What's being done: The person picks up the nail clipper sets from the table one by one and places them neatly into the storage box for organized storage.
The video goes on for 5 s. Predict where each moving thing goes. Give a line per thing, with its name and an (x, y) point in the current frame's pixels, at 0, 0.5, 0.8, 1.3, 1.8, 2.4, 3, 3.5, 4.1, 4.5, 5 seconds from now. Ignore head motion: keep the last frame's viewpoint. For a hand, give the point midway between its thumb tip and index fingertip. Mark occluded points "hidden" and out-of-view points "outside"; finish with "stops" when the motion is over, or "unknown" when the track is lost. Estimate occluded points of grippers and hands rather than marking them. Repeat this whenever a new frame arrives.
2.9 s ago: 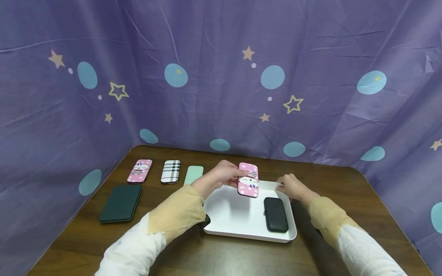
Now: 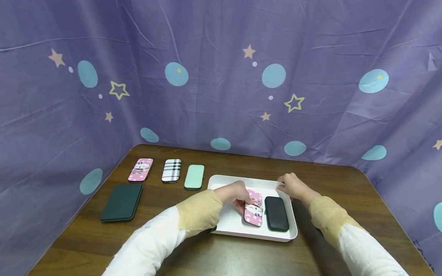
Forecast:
left hand: (246, 203) (245, 204) (244, 204) (243, 203) (242, 204) (241, 205) (238, 203) (236, 197) (234, 195) (230, 190) (217, 186)

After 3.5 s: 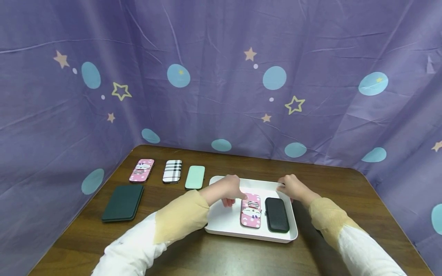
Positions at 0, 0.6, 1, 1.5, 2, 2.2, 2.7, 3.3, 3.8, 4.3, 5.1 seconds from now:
left hand: (237, 198) (234, 196) (231, 191) (217, 187) (196, 182) (185, 180) (160, 175) (144, 175) (132, 179) (124, 184) (122, 189)

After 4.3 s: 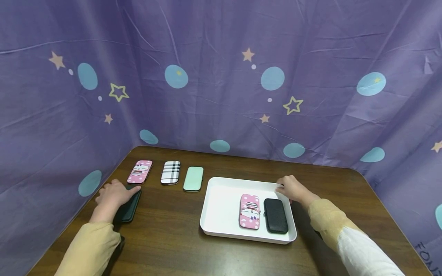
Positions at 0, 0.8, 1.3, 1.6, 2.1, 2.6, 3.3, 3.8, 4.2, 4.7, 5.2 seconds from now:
large dark green nail clipper case: (125, 206) (123, 205) (124, 203) (124, 203) (124, 203) (127, 204) (140, 197) (146, 192) (153, 188) (163, 184) (169, 183)
left hand: (122, 186) (120, 191) (116, 189) (114, 189) (113, 190) (115, 191) (132, 189) (137, 184) (141, 179) (148, 174) (161, 173)

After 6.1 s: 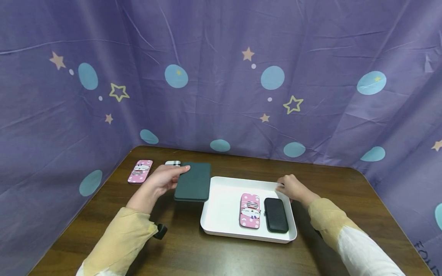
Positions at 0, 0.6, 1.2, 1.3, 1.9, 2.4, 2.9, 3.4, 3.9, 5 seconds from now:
large dark green nail clipper case: (193, 182) (205, 182) (214, 186) (215, 187) (221, 193) (223, 197) (225, 201) stops
left hand: (180, 171) (195, 170) (205, 173) (206, 174) (212, 179) (215, 182) (214, 187) (215, 189) (215, 190) (219, 192)

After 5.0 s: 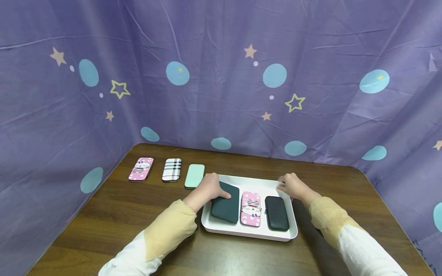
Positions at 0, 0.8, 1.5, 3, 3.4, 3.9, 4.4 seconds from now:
left hand: (220, 190) (218, 191) (218, 191) (218, 193) (218, 191) (219, 176) (207, 169)

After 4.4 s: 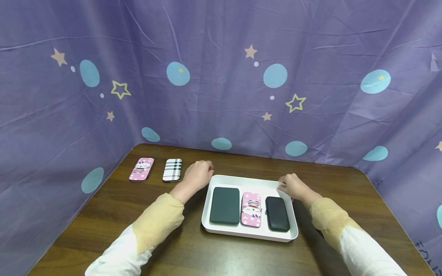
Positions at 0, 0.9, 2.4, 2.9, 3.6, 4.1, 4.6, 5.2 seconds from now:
mint green nail clipper case: (196, 176) (198, 178) (197, 176) (197, 175) (197, 175) (199, 171) (203, 168) (210, 167)
left hand: (207, 170) (194, 168) (190, 167) (191, 168) (188, 170) (190, 166) (193, 163) (200, 162)

